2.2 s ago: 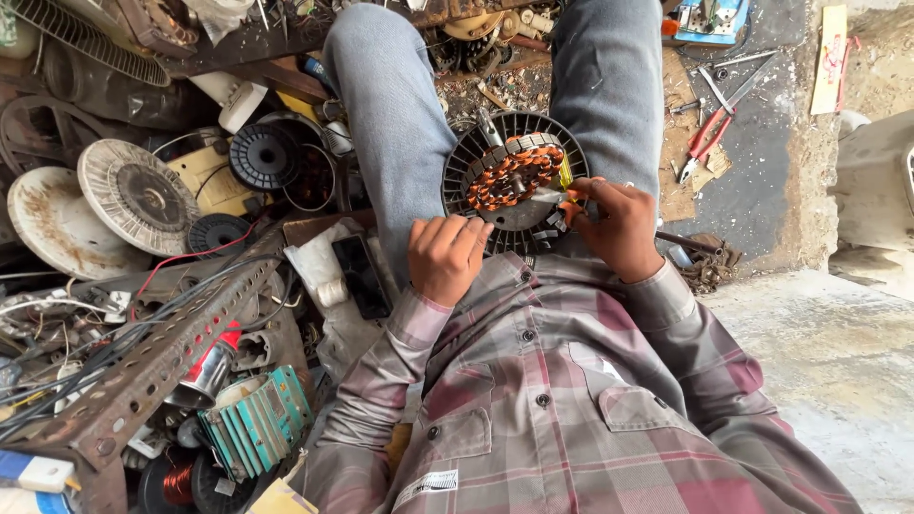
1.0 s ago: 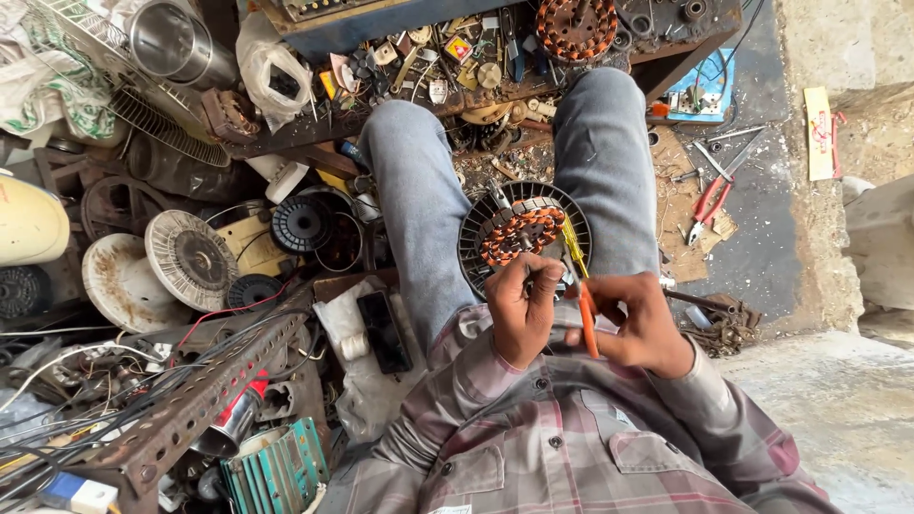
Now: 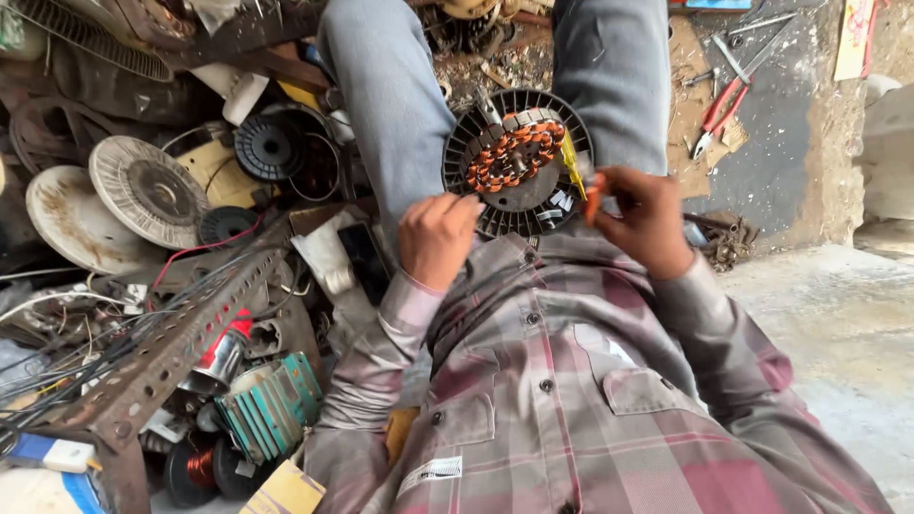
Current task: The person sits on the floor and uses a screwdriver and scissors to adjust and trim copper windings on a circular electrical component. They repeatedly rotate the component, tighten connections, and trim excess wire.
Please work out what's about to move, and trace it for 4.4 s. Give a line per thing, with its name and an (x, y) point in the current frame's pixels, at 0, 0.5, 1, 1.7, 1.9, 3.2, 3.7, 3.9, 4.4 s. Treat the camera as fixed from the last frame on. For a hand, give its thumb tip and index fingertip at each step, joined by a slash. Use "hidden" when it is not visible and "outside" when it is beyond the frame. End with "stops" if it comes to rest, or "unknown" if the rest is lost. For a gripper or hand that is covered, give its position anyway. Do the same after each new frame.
orange-handled scissors: (591, 193) (572, 189) (603, 229) (575, 247) (578, 249) (566, 206) (599, 220) (605, 214) (608, 185)
left hand: (480, 206)/(475, 203) (470, 208)/(465, 199) (553, 237)/(552, 231) (554, 200)/(555, 201) (550, 203)/(552, 205) (476, 205)/(469, 195) (555, 204)/(571, 215) (566, 214)/(577, 218) (565, 210)/(563, 207)
right hand: (587, 206)/(597, 181) (564, 188)/(571, 177) (570, 237)/(591, 218) (556, 279)/(561, 244) (561, 285)/(564, 248) (574, 215)/(570, 196) (581, 221)/(589, 208) (581, 218)/(592, 201) (573, 205)/(590, 187)

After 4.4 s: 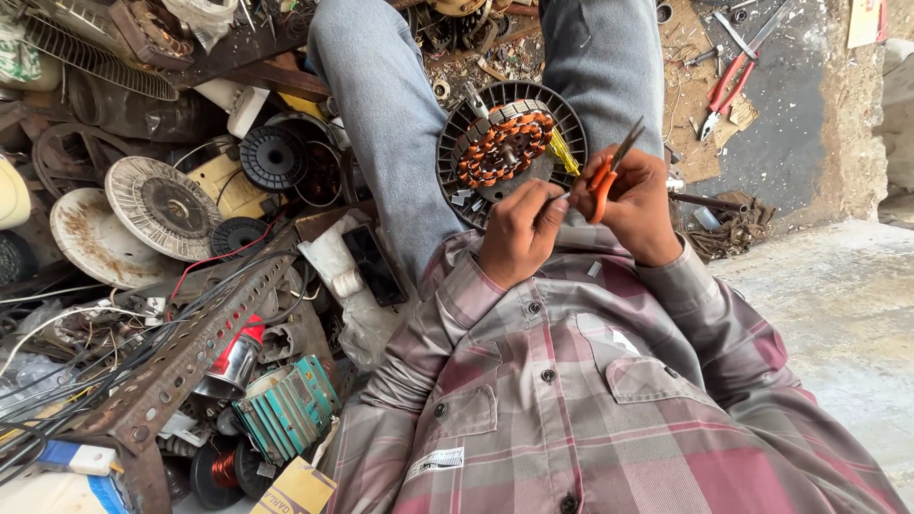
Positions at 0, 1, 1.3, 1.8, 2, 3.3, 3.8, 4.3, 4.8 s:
orange-handled scissors: (606, 171) (584, 235) (596, 228) (610, 238) (606, 261) (574, 233) (569, 242) (578, 235) (559, 197)
left hand: (561, 200)/(559, 196) (544, 200)/(544, 206) (534, 205)/(539, 215) (463, 202)/(466, 190) (464, 204)/(466, 192) (533, 201)/(536, 207) (533, 202)/(535, 206) (535, 199)/(536, 210) (482, 202)/(475, 192)
right hand: (571, 194)/(587, 175) (573, 268)/(587, 247) (589, 251)/(599, 230) (602, 261)/(602, 243) (605, 272)/(604, 252) (556, 263)/(573, 234) (555, 277)/(571, 250) (567, 267)/(587, 250) (560, 205)/(566, 189)

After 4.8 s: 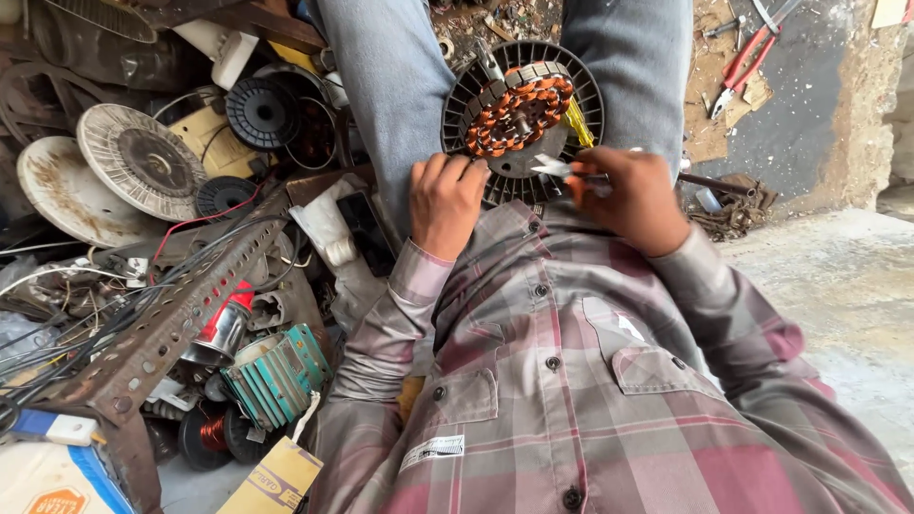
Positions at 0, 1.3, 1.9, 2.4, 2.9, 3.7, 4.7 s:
orange-handled scissors: (571, 173) (612, 206) (594, 217) (599, 215) (596, 223) (596, 176) (565, 197)
left hand: (490, 174)/(483, 162) (570, 172)/(566, 186) (566, 172)/(561, 185) (568, 172)/(561, 187) (568, 175)/(565, 189) (482, 173)/(470, 174) (489, 188)/(485, 184)
right hand: (572, 182)/(580, 164) (580, 215)/(605, 199) (573, 253)/(586, 216) (584, 247)/(609, 234) (577, 262)/(593, 229) (579, 190)/(599, 176) (571, 202)/(563, 183)

